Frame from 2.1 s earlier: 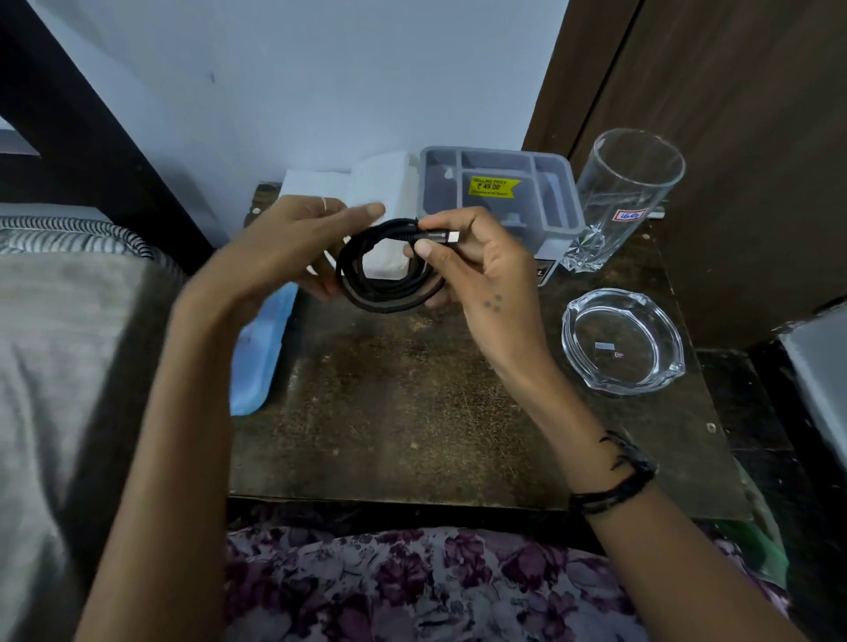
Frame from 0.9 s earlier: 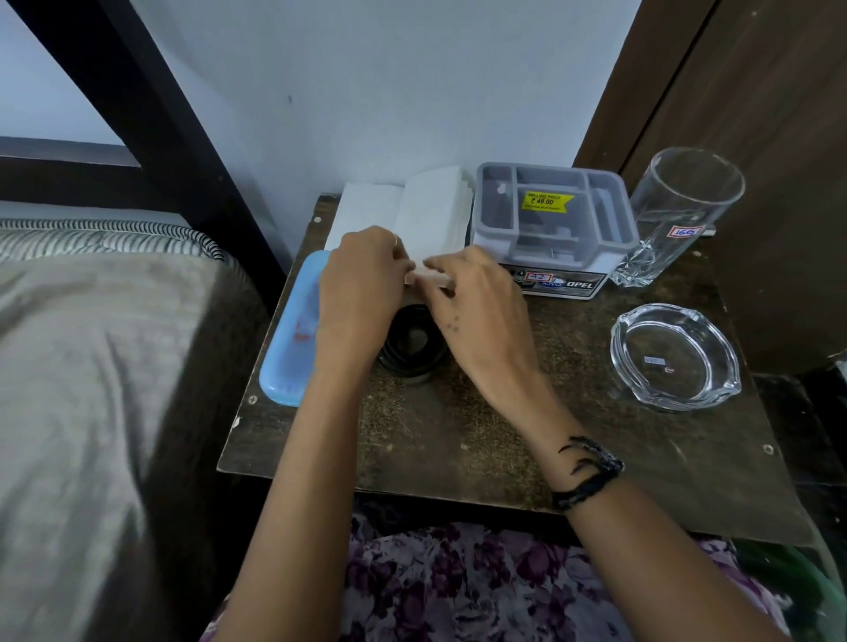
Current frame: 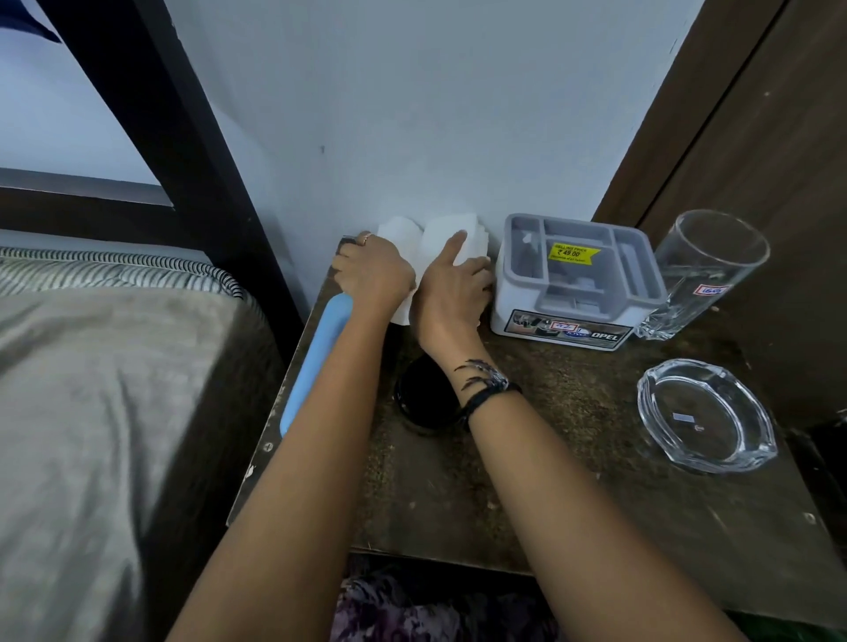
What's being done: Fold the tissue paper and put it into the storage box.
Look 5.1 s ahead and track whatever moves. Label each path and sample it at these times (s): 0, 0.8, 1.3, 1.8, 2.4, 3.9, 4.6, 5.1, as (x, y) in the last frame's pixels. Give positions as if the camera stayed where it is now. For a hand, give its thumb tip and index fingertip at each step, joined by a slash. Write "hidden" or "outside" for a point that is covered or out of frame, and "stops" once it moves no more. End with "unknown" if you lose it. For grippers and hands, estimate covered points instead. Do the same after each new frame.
bunch of white tissues: (447, 245) (433, 267) (650, 272) (732, 473) (628, 501) (557, 497) (535, 484) (538, 482)
bunch of white tissues: (408, 248) (410, 300) (574, 298) (641, 483) (566, 494) (605, 479) (592, 468) (580, 471)
left hand: (399, 279)/(355, 244) (418, 237)/(414, 232) (545, 197)/(543, 219) (542, 393)/(559, 396) (494, 431)/(489, 395) (470, 393)/(470, 390) (502, 415)/(513, 402) (510, 409)/(515, 399)
right hand: (440, 287)/(469, 234) (442, 249)/(496, 191) (605, 269)/(665, 210) (693, 419)/(704, 384) (620, 454)/(644, 413) (542, 485)/(526, 441) (508, 435)/(544, 416) (539, 439)/(525, 438)

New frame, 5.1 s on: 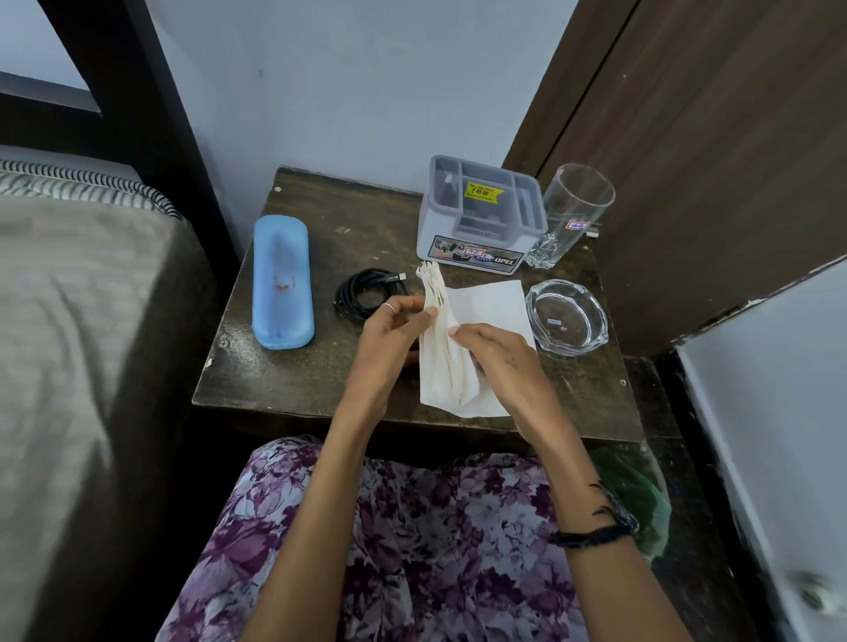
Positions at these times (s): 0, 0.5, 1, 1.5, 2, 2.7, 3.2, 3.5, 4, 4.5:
bunch of white tissues: (447, 342) (468, 341) (477, 341) (476, 346) (490, 340) (518, 337) (501, 316) (469, 320) (498, 296) (493, 280)
bunch of white tissues: (476, 338) (445, 346) (446, 351) (448, 350) (448, 349) (458, 349) (452, 383) stops
left hand: (430, 308)/(434, 302) (418, 327)/(435, 274) (445, 320)/(450, 310) (434, 337)/(439, 287) (423, 303)/(443, 310) (437, 353)/(465, 315) (467, 297)/(480, 300) (456, 307)/(451, 287) (456, 325)/(470, 294) (463, 319)/(472, 292)
right hand: (450, 327)/(441, 332) (484, 339)/(478, 279) (471, 323)/(456, 336) (486, 332)/(498, 347) (511, 340)/(522, 328) (524, 338)/(554, 308) (522, 313)/(519, 285) (472, 326)/(509, 292) (489, 330)/(488, 307) (497, 323)/(490, 311)

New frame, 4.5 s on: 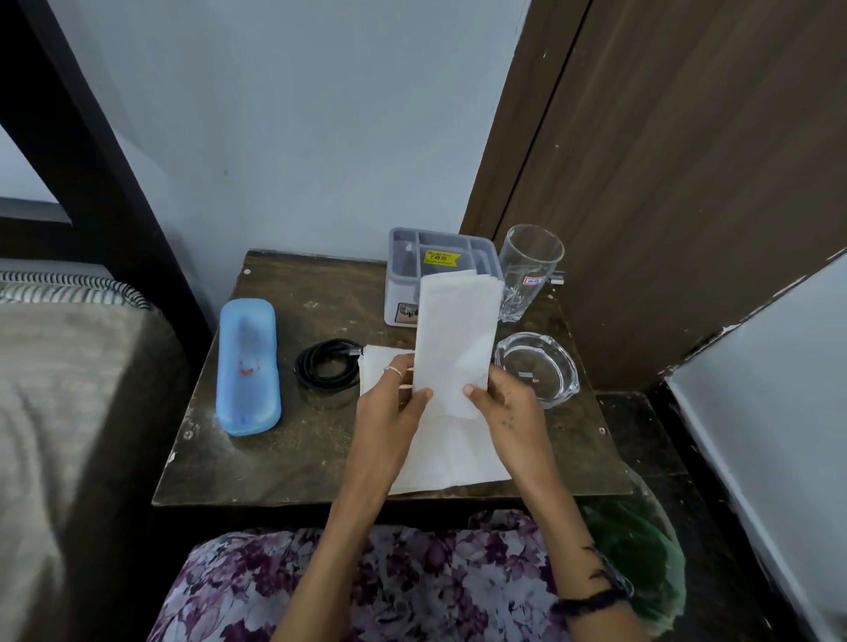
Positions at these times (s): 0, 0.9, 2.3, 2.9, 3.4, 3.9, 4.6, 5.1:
bunch of white tissues: (455, 342) (472, 192) (465, 223) (455, 218) (460, 227) (455, 235) stops
bunch of white tissues: (439, 439) (439, 439) (439, 439) (439, 439) (439, 439) (439, 439) (439, 439) (425, 414)
left hand: (429, 383)/(435, 356) (429, 233)/(436, 213) (415, 263)/(418, 265) (431, 247)/(425, 241) (429, 237)/(426, 239) (429, 237)/(423, 234) (426, 269)/(431, 248) (389, 415)/(362, 387)
right hand: (465, 384)/(457, 371) (468, 235)/(470, 252) (472, 255)/(471, 243) (461, 237)/(470, 232) (468, 246)/(467, 242) (469, 240)/(468, 245) (468, 280)/(478, 263) (477, 393)/(494, 377)

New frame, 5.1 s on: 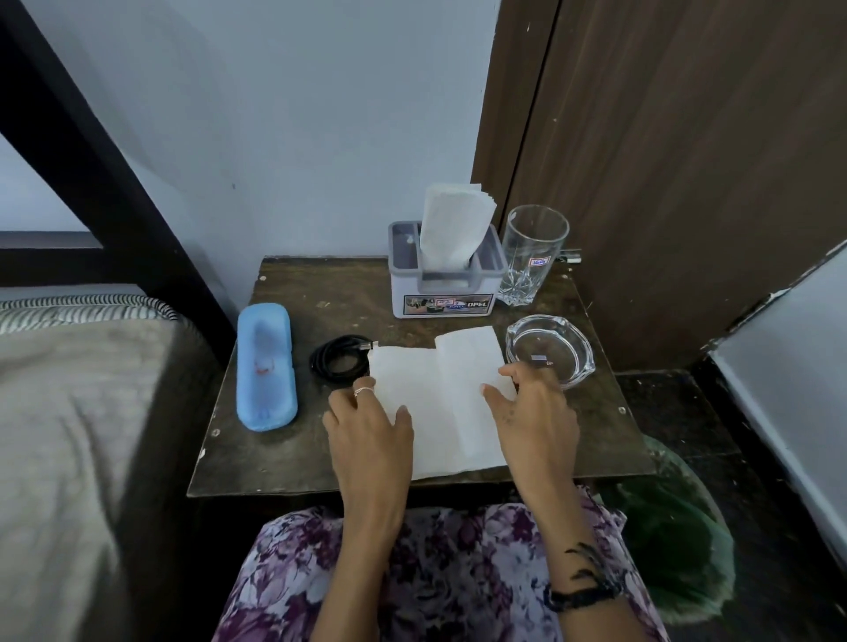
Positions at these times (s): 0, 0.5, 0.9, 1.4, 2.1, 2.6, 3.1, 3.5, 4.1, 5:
bunch of white tissues: (442, 404) (460, 402) (471, 407) (465, 349) (462, 348) (452, 338) (450, 338) (445, 336) (462, 263) (477, 207)
left hand: (398, 407)/(372, 381) (414, 348)/(443, 357) (450, 399)/(435, 358) (438, 349)/(437, 328) (444, 347)/(434, 288) (423, 373)/(431, 347) (423, 376)/(431, 351) (422, 375)/(428, 352) (434, 308)/(439, 290) (439, 252)/(441, 236)
right hand: (484, 379)/(502, 363) (477, 392)/(490, 368) (490, 367)/(482, 380) (465, 353)/(470, 328) (450, 372)/(466, 328) (462, 374)/(462, 353) (461, 382)/(460, 357) (462, 383)/(461, 356) (474, 311)/(473, 299) (461, 255)/(466, 240)

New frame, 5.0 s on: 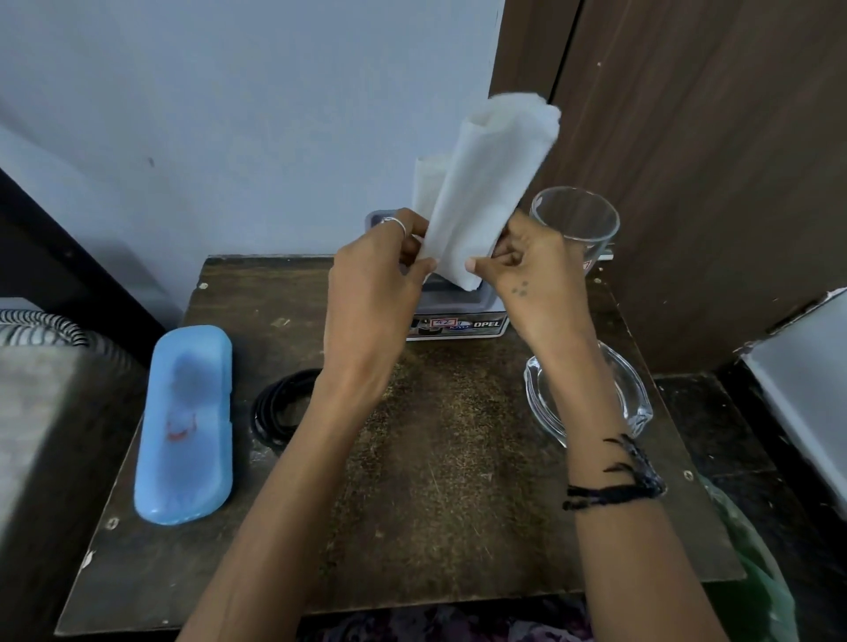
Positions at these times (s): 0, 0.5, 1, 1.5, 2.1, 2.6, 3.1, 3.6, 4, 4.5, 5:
bunch of white tissues: (488, 189) (474, 195) (473, 199) (469, 199) (465, 200) (469, 207) (475, 205) (469, 210) (461, 223) (457, 239) (457, 242)
left hand: (435, 255)/(437, 232) (425, 250)/(419, 257) (415, 251)/(408, 239) (416, 266)/(416, 255) (414, 245)/(425, 229) (414, 248)/(416, 243) (405, 285)/(417, 236) (408, 230)/(414, 238) (417, 231)/(415, 232) (419, 225)/(410, 232) (426, 258)/(413, 251)
right hand: (466, 259)/(472, 236) (476, 261)/(473, 227) (464, 251)/(474, 199) (466, 254)/(472, 207) (474, 261)/(468, 211) (470, 266)/(467, 225) (475, 260)/(480, 224) (480, 243)/(476, 207) (473, 239)/(473, 208) (474, 227)/(476, 223) (469, 236)/(475, 227)

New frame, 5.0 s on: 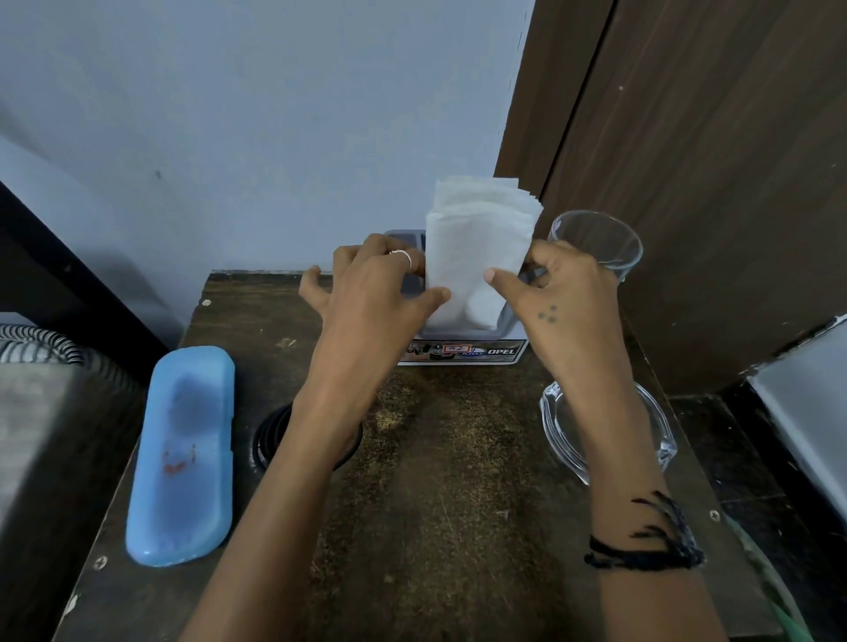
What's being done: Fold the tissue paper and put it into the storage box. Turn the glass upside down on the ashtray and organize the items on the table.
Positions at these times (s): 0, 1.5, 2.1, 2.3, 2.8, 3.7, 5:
tall clear drinking glass: (594, 248) (594, 248) (594, 248) (594, 248) (594, 248) (605, 278) (706, 391)
left hand: (442, 282)/(428, 273) (438, 284)/(425, 284) (455, 282)/(425, 262) (433, 251)/(415, 226) (510, 436)/(524, 415) (622, 269)/(564, 208) (723, 428)/(671, 309)
right hand: (489, 261)/(494, 251) (484, 286)/(494, 273) (486, 274)/(508, 247) (515, 253)/(537, 237) (528, 425)/(527, 406) (558, 313)/(595, 237) (615, 427)/(672, 330)

